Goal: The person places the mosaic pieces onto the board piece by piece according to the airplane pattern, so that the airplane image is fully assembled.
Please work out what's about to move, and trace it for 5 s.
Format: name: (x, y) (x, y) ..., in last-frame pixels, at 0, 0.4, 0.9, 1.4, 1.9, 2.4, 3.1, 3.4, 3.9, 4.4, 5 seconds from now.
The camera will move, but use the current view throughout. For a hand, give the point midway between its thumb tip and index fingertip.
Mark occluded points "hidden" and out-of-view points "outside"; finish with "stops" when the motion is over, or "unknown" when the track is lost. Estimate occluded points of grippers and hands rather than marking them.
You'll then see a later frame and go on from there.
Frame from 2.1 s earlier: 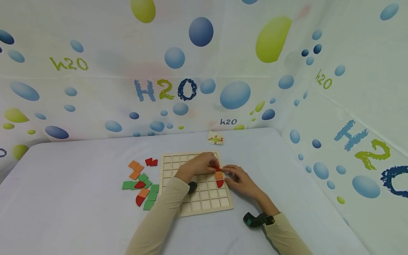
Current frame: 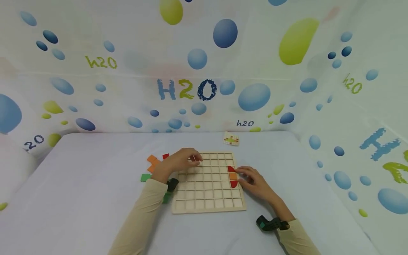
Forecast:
orange square tile: (157, 163) hidden hidden hidden hidden hidden (151, 165) (153, 165) (156, 165) (161, 165) (171, 167)
left hand: (196, 163) (187, 164) (176, 165) (166, 166) (158, 165) (153, 166) (148, 166) (151, 166) (155, 165) (159, 166) (167, 168)

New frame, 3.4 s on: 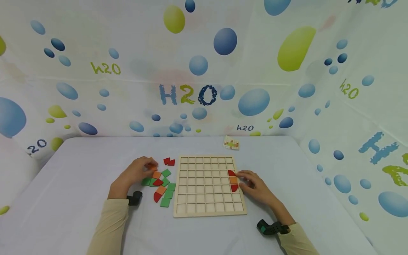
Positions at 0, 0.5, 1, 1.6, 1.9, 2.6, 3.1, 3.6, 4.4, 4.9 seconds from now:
orange square tile: (154, 168) (157, 168) (162, 169) (172, 170) (178, 172) (188, 174) (198, 175) (207, 176) (220, 181) (226, 185)
left hand: (152, 169) (156, 168) (160, 170) (168, 171) (174, 173) (185, 176) (195, 177) (204, 177) (217, 182) (225, 187)

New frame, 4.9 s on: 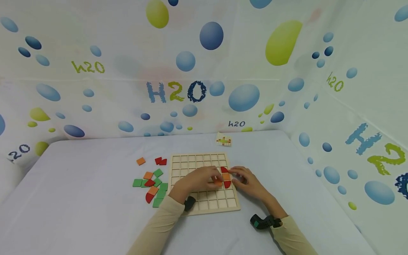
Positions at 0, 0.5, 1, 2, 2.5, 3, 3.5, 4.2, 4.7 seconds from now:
left hand: (217, 184) (216, 187) (216, 186) (210, 182) (199, 178) (184, 173) (169, 171) (153, 170) (146, 172)

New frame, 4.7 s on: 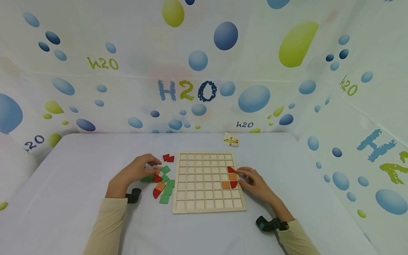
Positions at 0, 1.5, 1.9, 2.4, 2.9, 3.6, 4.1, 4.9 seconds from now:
orange square tile: (157, 171) (156, 170) (157, 169) (160, 168) (167, 169) (176, 171) (182, 171) (198, 171)
left hand: (154, 169) (151, 172) (153, 171) (155, 170) (161, 171) (171, 173) (177, 173) (194, 172)

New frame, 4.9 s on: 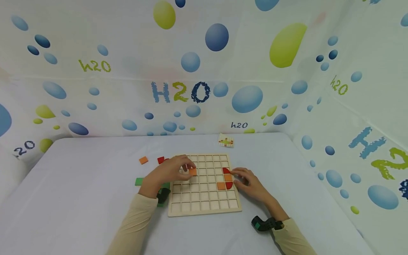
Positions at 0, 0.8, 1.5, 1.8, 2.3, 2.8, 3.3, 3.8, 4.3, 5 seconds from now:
orange square tile: (193, 172) (204, 173) (210, 175) (213, 175) (217, 177) (219, 177) stops
left hand: (189, 174) (201, 174) (208, 176) (211, 176) (212, 177) (215, 178) (212, 177) (204, 175) (192, 175) (177, 177)

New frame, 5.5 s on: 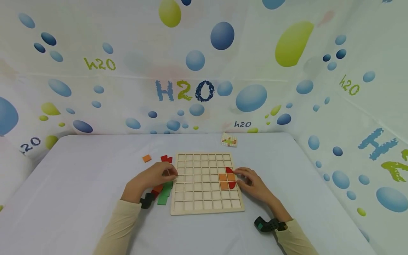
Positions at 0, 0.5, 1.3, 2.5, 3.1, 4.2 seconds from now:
green square tile: (168, 185) (168, 185) (170, 186) (172, 191) (184, 193) (204, 196)
left hand: (172, 178) (165, 185) (165, 185) (168, 187) (181, 189) (200, 192)
right hand: (231, 177) (231, 177) (232, 178) (230, 187) (231, 188) (234, 188)

